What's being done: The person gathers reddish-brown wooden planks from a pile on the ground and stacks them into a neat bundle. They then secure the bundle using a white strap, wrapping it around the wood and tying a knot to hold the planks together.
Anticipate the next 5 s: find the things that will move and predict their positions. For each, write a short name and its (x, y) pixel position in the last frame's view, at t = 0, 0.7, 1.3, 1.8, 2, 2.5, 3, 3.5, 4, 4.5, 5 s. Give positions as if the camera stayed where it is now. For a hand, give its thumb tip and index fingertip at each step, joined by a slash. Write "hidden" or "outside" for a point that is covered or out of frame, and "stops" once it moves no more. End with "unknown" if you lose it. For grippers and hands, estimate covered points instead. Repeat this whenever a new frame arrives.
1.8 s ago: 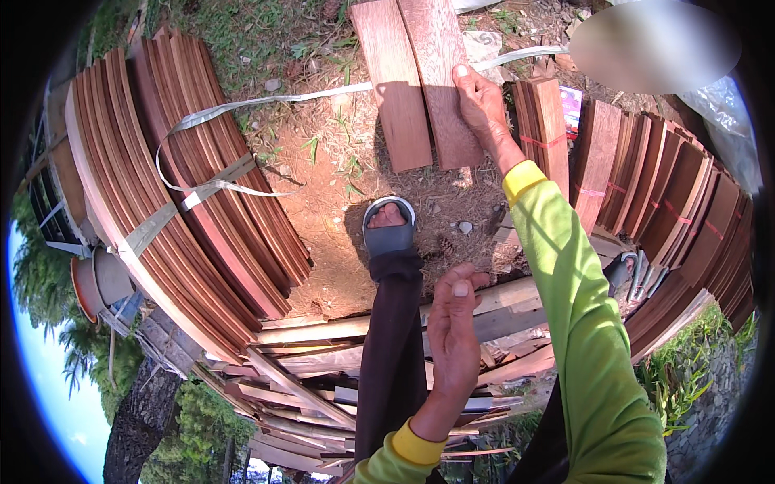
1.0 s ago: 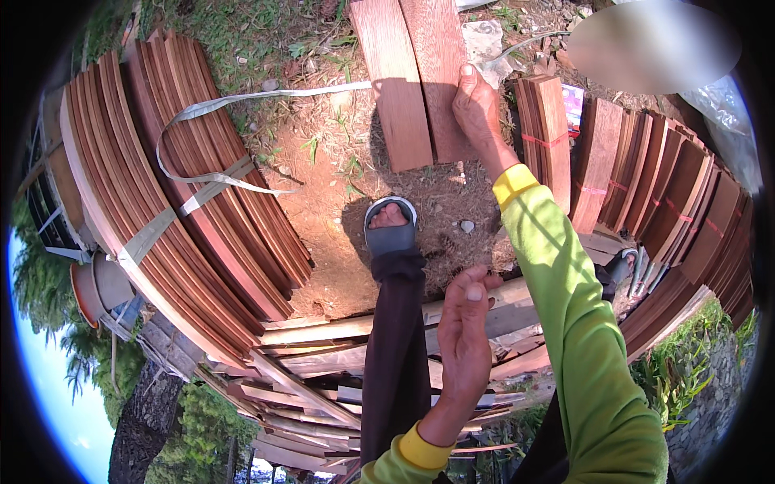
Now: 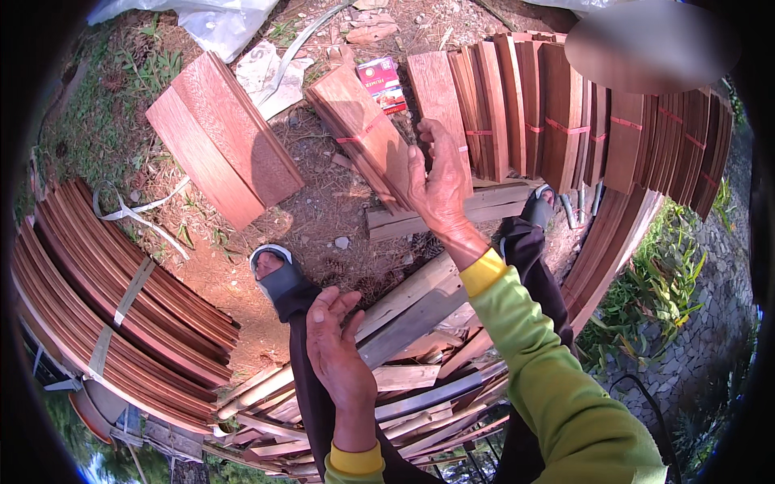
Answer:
narrow reddish-brown plank: (494, 106) (494, 106) (502, 96) (353, 308) (346, 307) (363, 297) (367, 297) (372, 298) (384, 300) (355, 326) (362, 351)
orange-brown wooden plank: (478, 111) (478, 111) (478, 111) (478, 111) (478, 111) (497, 98) (497, 104) (512, 106) (436, 203) (350, 299) (357, 327)
left hand: (314, 311)/(334, 291) (356, 301)/(367, 285) (370, 301)/(380, 288) (411, 311)/(372, 286) (397, 321)/(369, 303) (407, 320)/(386, 303) unknown
right hand: (409, 153)/(423, 124) (432, 159)/(459, 134) (501, 147)/(511, 121) (414, 335)/(410, 307) (460, 212)/(474, 179) (485, 131)/(501, 102) (488, 167)/(509, 135) (523, 177)/(527, 156) (495, 287)/(487, 264) (441, 372)/(427, 333) (410, 375)/(409, 315)

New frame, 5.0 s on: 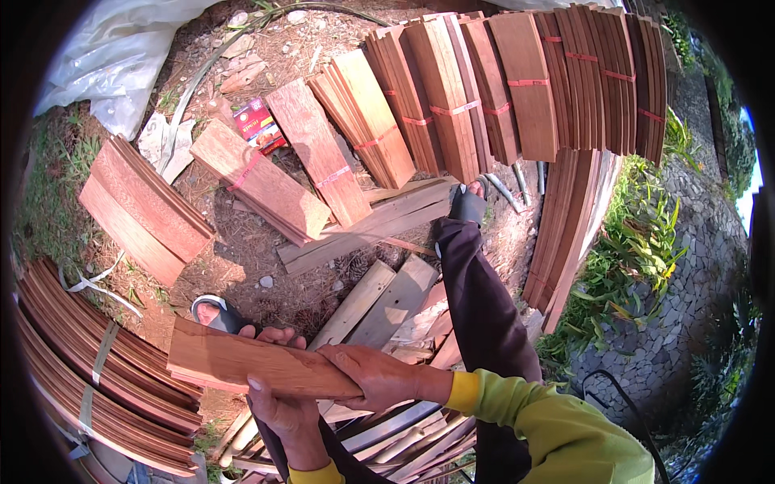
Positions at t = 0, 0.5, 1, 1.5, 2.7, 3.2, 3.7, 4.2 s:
narrow reddish-brown plank: (257, 385) (274, 373) (270, 369) (240, 384) (209, 365) (135, 289) (122, 247) (126, 232)
orange-brown wooden plank: (264, 363) (282, 350) (278, 350) (254, 365) (223, 351) (145, 277) (134, 235) (137, 226)
plank bundle tied with red string: (258, 181) (258, 181) (258, 181) (247, 181) (256, 191) (347, 322) (362, 308) (359, 308)
left hand: (255, 377)/(252, 326) (304, 366)/(286, 317) (306, 352)/(279, 324) (293, 362)/(268, 336) (241, 348)/(231, 328) (145, 257)/(132, 268) (133, 218)/(119, 248) (139, 216)/(114, 240)
right hand: (339, 402)/(320, 344) (349, 401)/(334, 337) (333, 248)/(339, 206) (270, 216)/(284, 155) (275, 228)/(274, 179) (375, 368)/(360, 320) (392, 358)/(375, 308) (390, 358)/(373, 306)

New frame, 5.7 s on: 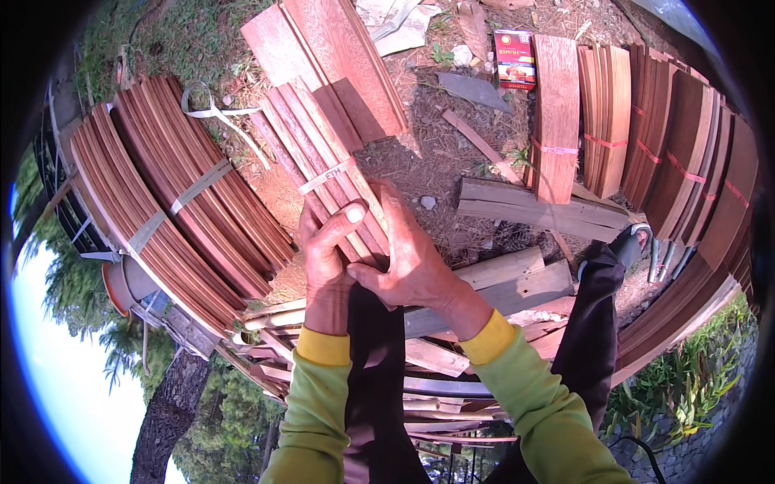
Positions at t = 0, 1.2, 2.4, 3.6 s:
plank bundle tied with red string: (327, 177) (527, 283) (518, 300) (523, 274)
left hand: (355, 211)/(345, 172) (533, 348)/(506, 253) (522, 349)/(509, 285) (520, 340)/(506, 284)
right hand: (357, 264)/(372, 178) (524, 271)/(543, 252) (528, 267)/(529, 244) (523, 265)/(522, 252)

